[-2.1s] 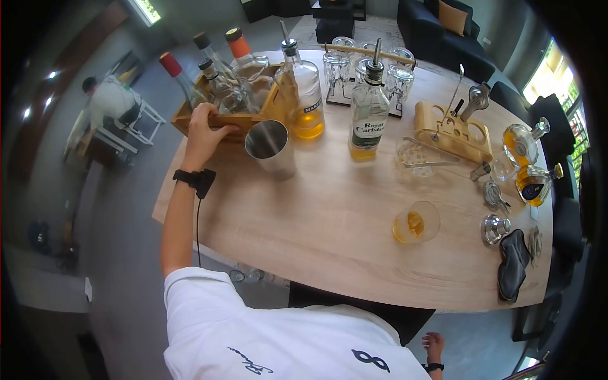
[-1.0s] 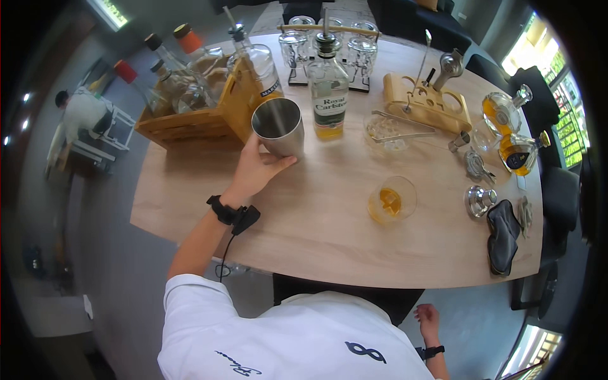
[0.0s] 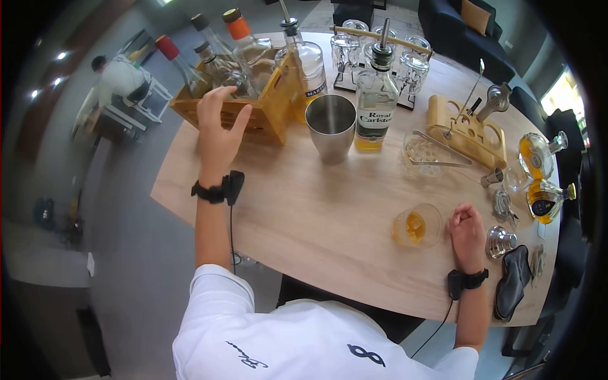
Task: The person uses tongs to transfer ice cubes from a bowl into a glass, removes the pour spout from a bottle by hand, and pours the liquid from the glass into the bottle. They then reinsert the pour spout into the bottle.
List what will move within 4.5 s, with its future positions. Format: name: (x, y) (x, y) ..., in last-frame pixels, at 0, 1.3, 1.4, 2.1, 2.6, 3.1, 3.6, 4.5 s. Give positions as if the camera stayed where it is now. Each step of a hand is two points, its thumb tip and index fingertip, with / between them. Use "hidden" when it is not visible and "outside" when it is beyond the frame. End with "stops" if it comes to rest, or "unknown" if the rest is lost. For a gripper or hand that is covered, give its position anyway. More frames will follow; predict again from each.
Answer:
left hand: (245, 108)/(234, 93) (337, 216)/(316, 162) (387, 257)/(405, 189) (399, 255)/(427, 211) (401, 250)/(427, 217) (398, 246)/(427, 213) unknown
right hand: (476, 211)/(459, 211) (484, 205)/(454, 204) (482, 202)/(454, 203) (464, 193)/(440, 196) (464, 199)/(440, 200) (460, 201)/(440, 199) (450, 214)/(437, 202) (438, 165)/(440, 139)

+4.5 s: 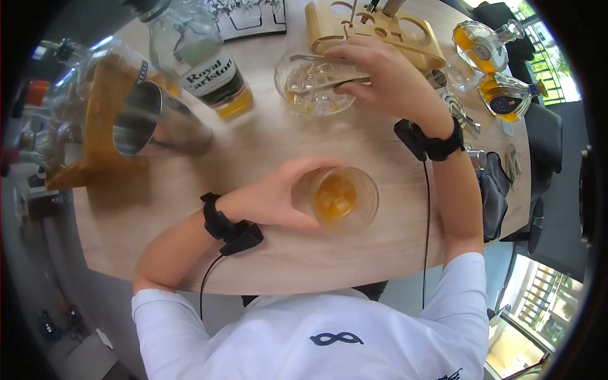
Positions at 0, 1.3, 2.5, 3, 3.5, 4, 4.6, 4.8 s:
metal ice tongs: (333, 74) (381, 195) (371, 202) (357, 206) (366, 206) (381, 207) (374, 205) (372, 207)
right hand: (340, 91)/(331, 55) (415, 217)/(395, 187) (367, 217)/(350, 184) (362, 228)/(346, 195) (357, 229)/(352, 191) (377, 235)/(367, 188) (363, 233)/(354, 185) (364, 234)/(355, 188)

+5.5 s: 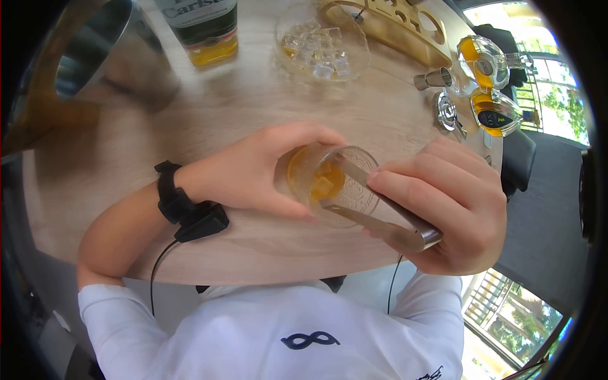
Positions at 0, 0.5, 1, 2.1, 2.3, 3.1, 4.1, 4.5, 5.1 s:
patterned drinking glass: (333, 183) (329, 183) (329, 184) (335, 183) (335, 183) (334, 182) (331, 130) (331, 130) (327, 133)
metal ice tongs: (385, 209) (365, 200) (368, 193) (390, 219) (387, 215) (400, 210) (424, 163) (413, 151) (374, 154)
clear ice cube: hidden hidden hidden (330, 188) (328, 185) (335, 183) (341, 143) (327, 138) (327, 142)
left hand: (302, 210)/(343, 146) (299, 211)/(342, 147) (301, 212)/(345, 148) (301, 212)/(345, 148) (300, 211)/(344, 147) (299, 210)/(343, 146) (321, 178)/(328, 99) (321, 175)/(325, 94) (321, 179)/(327, 99)
right hand: (376, 223)/(380, 180) (363, 217)/(359, 176) (362, 218)/(358, 172) (375, 241)/(388, 194) (375, 238)/(385, 190) (380, 234)/(399, 183) (427, 200)/(435, 136) (412, 185)/(412, 124) (363, 167)/(357, 134)

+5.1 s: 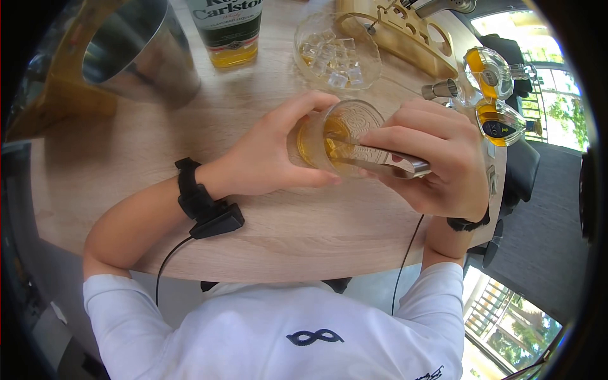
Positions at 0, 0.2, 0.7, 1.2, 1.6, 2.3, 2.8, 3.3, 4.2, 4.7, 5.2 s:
metal ice tongs: (383, 159) (386, 160) (399, 160) (437, 162) (419, 65) (412, 79) (416, 175) (399, 174) (425, 200) (420, 59) (499, 161)
clear ice cube: (340, 147) (340, 148) (331, 147) (346, 144) (350, 52) hidden hidden hidden hidden hidden hidden
clear ice cube: hidden hidden hidden hidden (335, 139) (335, 139) (335, 139) (332, 143) (345, 146) (360, 44) (364, 52)
right hand: (373, 171)/(369, 140) (375, 172)/(371, 143) (394, 176)/(395, 143) (438, 190)/(444, 144) (411, 74)/(422, 55) (402, 85)/(415, 63) (406, 197)/(421, 144) (380, 188)/(392, 153) (399, 220)/(428, 175) (414, 68)/(424, 49) (462, 161)/(473, 123)

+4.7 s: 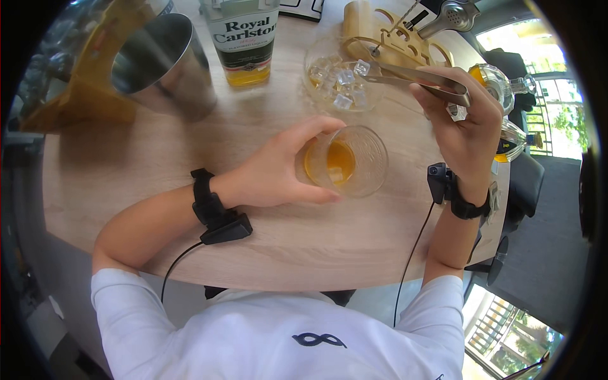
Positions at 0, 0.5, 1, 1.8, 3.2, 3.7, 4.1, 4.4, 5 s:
patterned drinking glass: (347, 161) (347, 161) (346, 168) hidden (349, 168) (348, 168) (347, 169) (349, 169) (362, 181)
metal ice tongs: (416, 81) (486, 171) (396, 167) (384, 170) (498, 117) (380, 70) (375, 80) (375, 79) (392, 88)
right hand: (411, 90)/(420, 71) (453, 174)/(461, 138) (390, 181)/(386, 156) (379, 187)/(374, 155) (466, 124)/(475, 98) (381, 82)/(385, 61) (380, 96)/(384, 69) (385, 91)/(389, 63) (377, 215)/(403, 145)

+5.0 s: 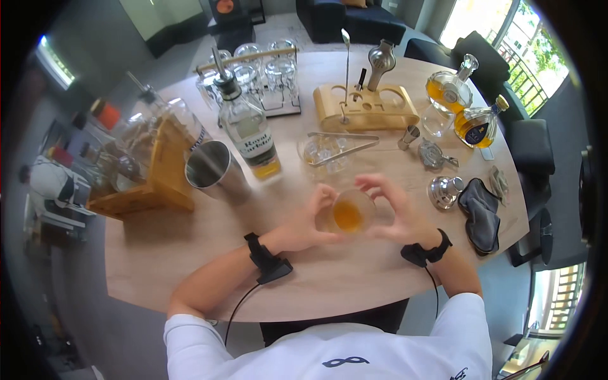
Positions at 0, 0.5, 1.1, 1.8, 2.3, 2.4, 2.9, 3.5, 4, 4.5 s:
patterned drinking glass: (351, 212) (372, 216) stops
Royal Carlston glass bottle: (249, 134) (249, 134) (249, 134) (249, 134) (259, 140) (263, 149) (295, 194) (311, 205) (316, 204) (318, 206)
metal pour spout: (222, 75) (222, 75) (222, 75) (222, 75) (227, 90) (228, 92) (271, 146) (285, 160) (291, 160) (292, 161)
left hand: (343, 239)/(340, 195) (348, 230)/(347, 192) (223, 178)/(180, 121) (272, 144)/(205, 90) (253, 104)/(230, 84) (254, 106)/(233, 89) (283, 175)/(288, 139) (277, 188)/(299, 158) (291, 186)/(300, 146) (290, 194)/(304, 154)
right hand: (365, 228)/(363, 177) (372, 247)/(361, 195) (375, 246)/(361, 195) (378, 245)/(360, 196) (380, 245)/(361, 194) (379, 246)/(361, 195) stops

